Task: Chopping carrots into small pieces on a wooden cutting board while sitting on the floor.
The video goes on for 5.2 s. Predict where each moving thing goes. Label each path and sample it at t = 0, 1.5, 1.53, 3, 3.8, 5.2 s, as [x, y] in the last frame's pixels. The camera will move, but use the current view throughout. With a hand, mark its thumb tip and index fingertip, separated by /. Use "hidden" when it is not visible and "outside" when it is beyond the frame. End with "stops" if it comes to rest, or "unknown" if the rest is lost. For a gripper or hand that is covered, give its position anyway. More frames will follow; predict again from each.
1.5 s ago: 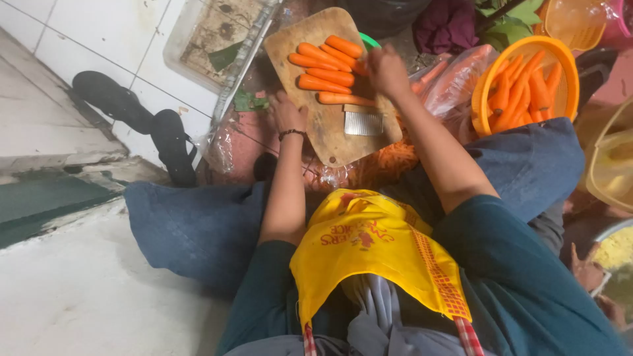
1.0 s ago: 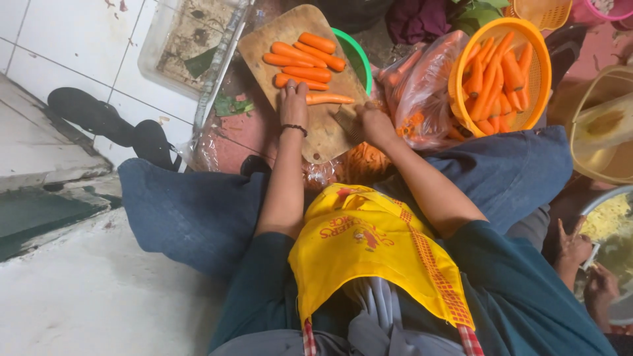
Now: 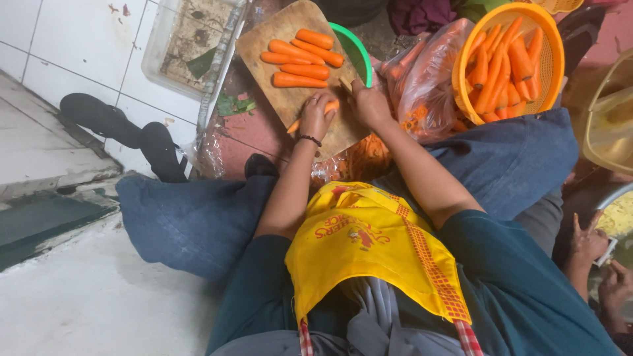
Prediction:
crinkle cutter with wooden handle: [348, 94] [355, 93] [353, 90] [332, 91] [312, 90] [322, 99]
long tapered peeled carrot: [313, 117] [315, 111] [315, 111] [314, 108] [315, 99] [325, 109]
left hand: [334, 111]/[333, 99] [300, 124]/[298, 115] [301, 125]/[298, 115] [316, 114]/[316, 103] [307, 111]/[311, 96] [321, 107]/[318, 101]
right hand: [349, 97]/[356, 91] [359, 92]/[363, 87] [360, 93]/[362, 87] [333, 92]/[340, 85] [314, 95]/[319, 84] [328, 108]/[334, 95]

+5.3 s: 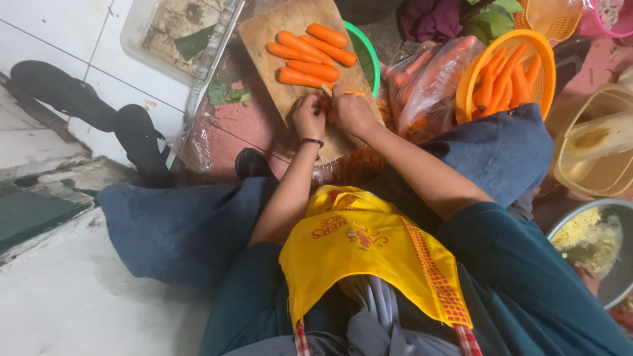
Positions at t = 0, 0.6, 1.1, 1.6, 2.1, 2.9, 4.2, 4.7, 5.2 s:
crinkle cutter with wooden handle: [328, 95] [334, 97] [328, 98] [325, 102] [323, 101] [341, 91] [323, 94] [319, 99] [319, 98]
left hand: [324, 103]/[322, 97] [327, 104]/[320, 94] [319, 109]/[316, 103] [321, 110]/[320, 106] [317, 107]/[315, 103] [311, 112]/[322, 98] [314, 114]/[315, 100] [312, 108]/[311, 101] [311, 107]/[311, 103]
right hand: [334, 109]/[340, 95] [335, 107]/[341, 96] [330, 106]/[336, 99] [330, 113]/[334, 103] [329, 108]/[335, 100] [342, 95]/[351, 80] [329, 102]/[332, 96] [328, 104]/[329, 96] [322, 103]/[329, 97]

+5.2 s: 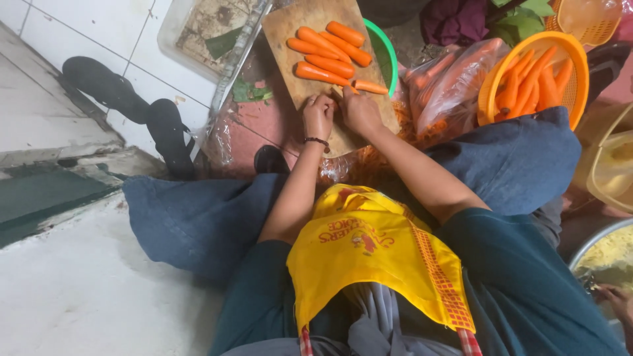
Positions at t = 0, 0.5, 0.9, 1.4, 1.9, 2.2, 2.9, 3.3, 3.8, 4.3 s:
crinkle cutter with wooden handle: [338, 97] [342, 91] [373, 82] [326, 111] [343, 90] [338, 88] [338, 90] [332, 92] [350, 81] [350, 96]
long tapered peeled carrot: [332, 107] [330, 101] [345, 105] [318, 84] [332, 103] stops
left hand: [330, 107]/[330, 102] [330, 105]/[329, 99] [346, 100]/[349, 94] [315, 88]/[317, 77] [330, 102]/[328, 89] [331, 99]/[328, 94] [331, 102]/[328, 95] [329, 100]/[328, 98] [323, 102]/[330, 86] [325, 105]/[331, 96]
right hand: [341, 103]/[349, 96] [344, 99]/[350, 90] [377, 90]/[384, 82] [333, 115]/[333, 107] [346, 93]/[353, 86] [343, 94]/[347, 86] [340, 97]/[348, 83] [337, 103]/[342, 96] [351, 87]/[361, 73] [345, 99]/[356, 94]

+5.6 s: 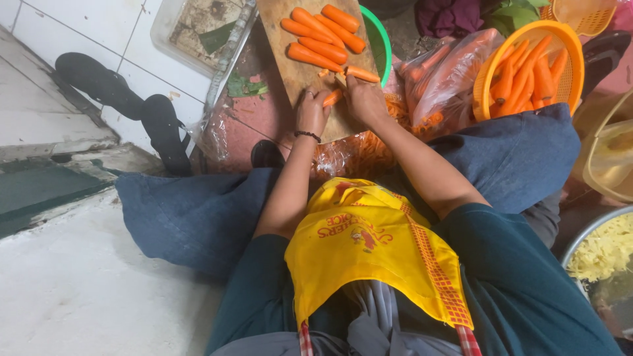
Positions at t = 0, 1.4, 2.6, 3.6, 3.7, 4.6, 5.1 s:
crinkle cutter with wooden handle: [342, 84] [336, 82] [333, 84] [378, 78] [378, 74] [340, 81] [381, 57]
wooden cutting board: [320, 62] [320, 62] [320, 62] [307, 88] [304, 84] stops
long tapered peeled carrot: [331, 98] [326, 96] [329, 77] [323, 111] stops
left hand: [329, 106]/[330, 93] [325, 99]/[325, 91] [323, 91]/[325, 86] [275, 110]/[249, 88] [302, 99]/[302, 81] [298, 86]/[298, 63] [321, 121]/[300, 91]
right hand: [344, 90]/[351, 85] [338, 89]/[344, 82] [336, 91]/[341, 84] [378, 83]/[386, 76] [379, 80]/[386, 69] [356, 81]/[349, 76] [383, 63]/[387, 56]

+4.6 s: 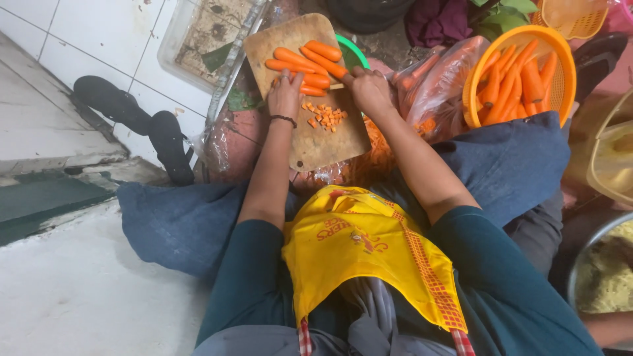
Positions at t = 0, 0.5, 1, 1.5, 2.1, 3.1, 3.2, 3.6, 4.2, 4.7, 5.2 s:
crinkle cutter with wooden handle: [338, 87] [377, 64] [369, 77] [373, 72] [361, 92] [343, 101] stops
long tapered peeled carrot: [324, 116] [324, 114] [349, 80] hidden hidden hidden hidden hidden hidden hidden hidden
thin carrot tip piece: hidden hidden hidden [356, 106] [362, 42] outside outside outside outside [347, 18] [284, 90]
short thick peeled carrot: [323, 50] [323, 50] hidden hidden hidden hidden hidden hidden outside [551, 11] hidden
medium peeled carrot: [325, 63] [325, 63] [325, 63] [325, 63] [325, 63] [325, 63] [325, 63] [338, 32] [384, 45] [509, 61] hidden
left hand: [301, 95]/[301, 74] [324, 128]/[304, 99] [356, 91]/[341, 68] [340, 127]/[325, 107] [345, 66]/[338, 51] [289, 87]/[282, 80] [289, 86]/[282, 78] [289, 79]/[282, 70] [296, 85]/[288, 76] [285, 111]/[279, 93] [292, 101]/[280, 90]
right hand: [355, 87]/[348, 83] [381, 70]/[385, 63] [369, 77]/[377, 78] [369, 73]/[378, 76] [364, 94]/[369, 86] [349, 45]/[337, 35] [345, 47]/[337, 33] [342, 50]/[326, 36] [383, 56]/[391, 35] [499, 63]/[522, 58] [431, 51]/[429, 50]

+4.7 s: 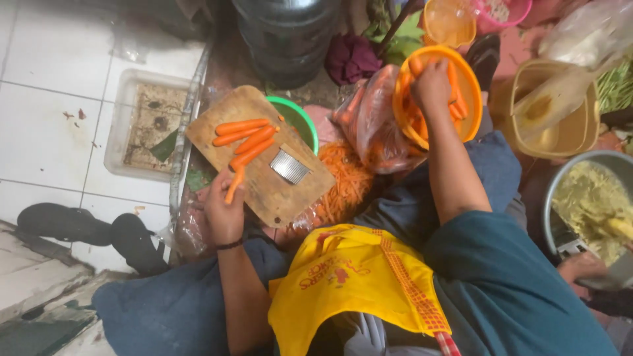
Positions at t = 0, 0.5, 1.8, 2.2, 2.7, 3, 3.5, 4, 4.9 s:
crinkle cutter with wooden handle: [291, 165] [291, 165] [261, 151] [259, 151] [264, 145] [256, 154] [254, 156] [272, 143] [256, 151]
thin carrot tip piece: [234, 185] [247, 167] [281, 158] [276, 154] [266, 153] [276, 158] [269, 158] [270, 148] [266, 156]
left hand: [240, 187]/[228, 173] [245, 169]/[230, 162] [271, 153]/[266, 149] [272, 153]/[268, 150] [270, 153]/[260, 149] [267, 156]/[260, 152] [265, 156]/[259, 152] [277, 155]/[256, 144] [266, 156]/[255, 151]
right hand: [412, 77]/[429, 67] [352, 86]/[349, 86] [273, 152]/[273, 143] [272, 152]/[273, 145] [277, 145]/[277, 136] [268, 156]/[269, 147] [265, 155]/[266, 146] [279, 139]/[285, 130] [266, 150]/[269, 141]

